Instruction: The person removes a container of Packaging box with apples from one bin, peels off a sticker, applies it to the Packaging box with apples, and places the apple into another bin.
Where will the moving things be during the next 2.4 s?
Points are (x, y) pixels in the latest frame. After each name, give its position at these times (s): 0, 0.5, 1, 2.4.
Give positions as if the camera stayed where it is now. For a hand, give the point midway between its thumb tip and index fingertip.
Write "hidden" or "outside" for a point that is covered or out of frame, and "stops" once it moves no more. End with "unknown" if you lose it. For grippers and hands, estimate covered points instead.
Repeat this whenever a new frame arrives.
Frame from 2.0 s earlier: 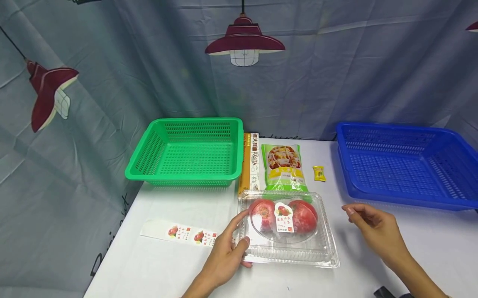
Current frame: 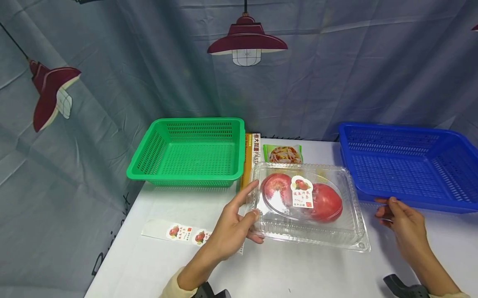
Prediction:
clear plastic box of apples: (308, 204) (319, 185) (343, 175) (393, 161)
left hand: (262, 197) (275, 178) (298, 166) (350, 147)

